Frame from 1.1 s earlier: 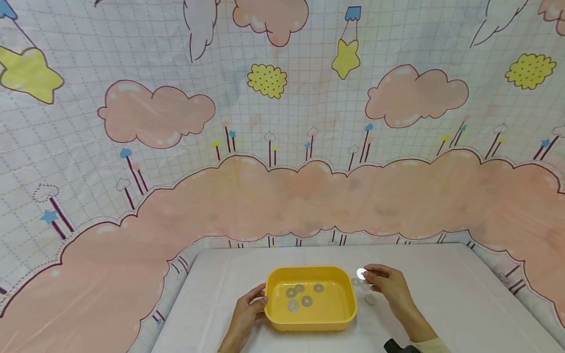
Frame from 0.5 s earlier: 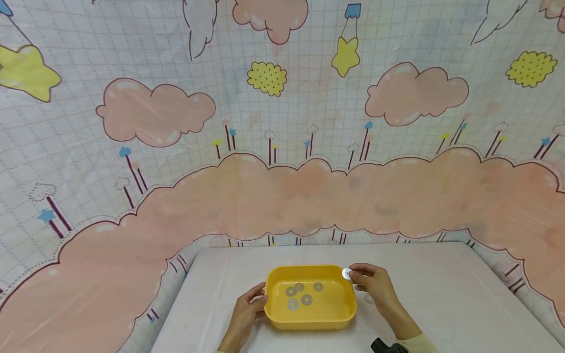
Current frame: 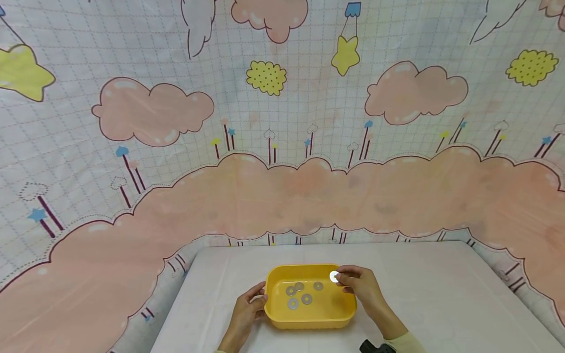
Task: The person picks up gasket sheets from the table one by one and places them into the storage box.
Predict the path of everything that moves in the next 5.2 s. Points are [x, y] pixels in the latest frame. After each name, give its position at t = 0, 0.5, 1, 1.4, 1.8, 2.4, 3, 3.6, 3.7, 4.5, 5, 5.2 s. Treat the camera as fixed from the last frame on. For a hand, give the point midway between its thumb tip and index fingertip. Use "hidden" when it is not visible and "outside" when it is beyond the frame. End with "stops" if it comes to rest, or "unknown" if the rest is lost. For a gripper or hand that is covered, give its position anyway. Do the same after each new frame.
silver metal washer: [335, 277] [323, 281] [315, 287] [309, 292] [305, 296] [300, 304] [294, 313] stops
right hand: [330, 272] [319, 277] [310, 283] [303, 288] [299, 292] [297, 299] [301, 292] [313, 286] [317, 286] [338, 279] [351, 277] [355, 276]

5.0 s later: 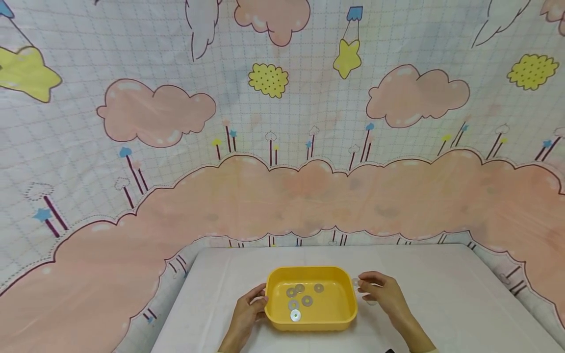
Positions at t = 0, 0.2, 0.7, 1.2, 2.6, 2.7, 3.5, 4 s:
right hand: [352, 278] [357, 278] [365, 276] [367, 280] [364, 296] [363, 296] [369, 297] [369, 291]

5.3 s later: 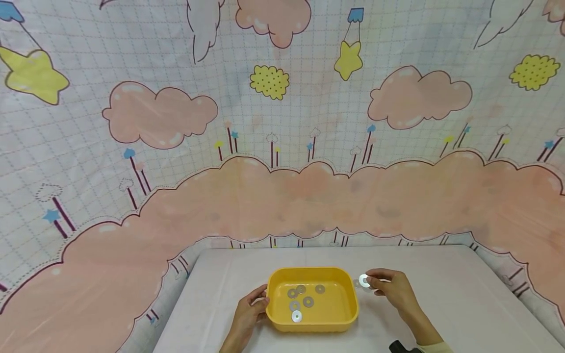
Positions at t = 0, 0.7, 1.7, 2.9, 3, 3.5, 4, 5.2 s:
silver metal washer: [365, 280] [351, 279] [329, 287] [316, 303] [316, 304] [308, 317] stops
right hand: [360, 276] [347, 274] [325, 282] [311, 297] [310, 298] [310, 296] [318, 287] [351, 274]

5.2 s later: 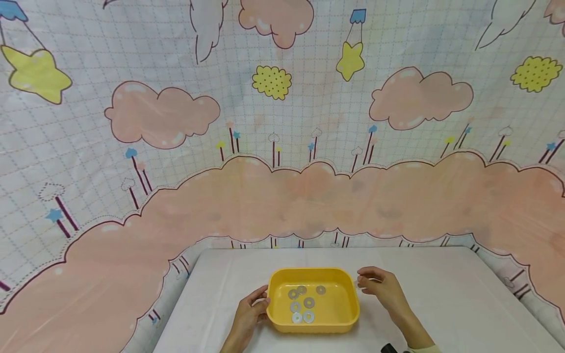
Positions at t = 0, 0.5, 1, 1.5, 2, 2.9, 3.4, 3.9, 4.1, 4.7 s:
right hand: [352, 274] [361, 271] [366, 275] [366, 279] [366, 280] [362, 285] [364, 289] [367, 289] stops

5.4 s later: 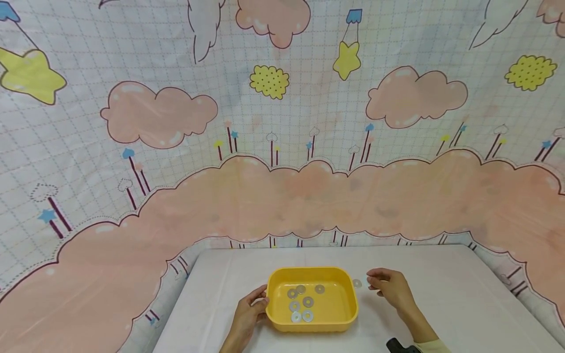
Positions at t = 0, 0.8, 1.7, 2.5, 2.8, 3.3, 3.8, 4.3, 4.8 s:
silver metal washer: [367, 281] [347, 280] [326, 283] [318, 302] stops
right hand: [362, 276] [344, 276] [323, 281] [322, 284] [326, 280] [337, 272] [351, 268] [356, 272] [355, 273]

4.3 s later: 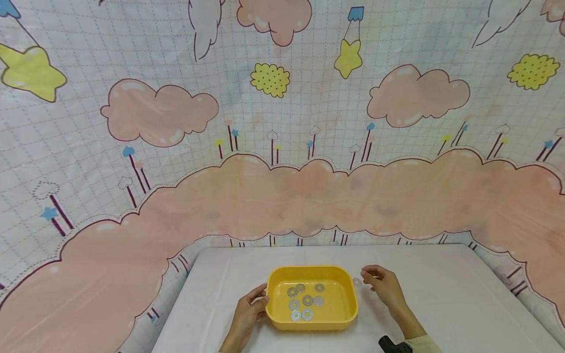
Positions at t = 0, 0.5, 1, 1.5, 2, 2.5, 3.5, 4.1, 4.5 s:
right hand: [356, 271] [355, 272] [354, 273] [352, 276] [351, 281] [353, 283] [360, 274] [358, 271] [351, 271]

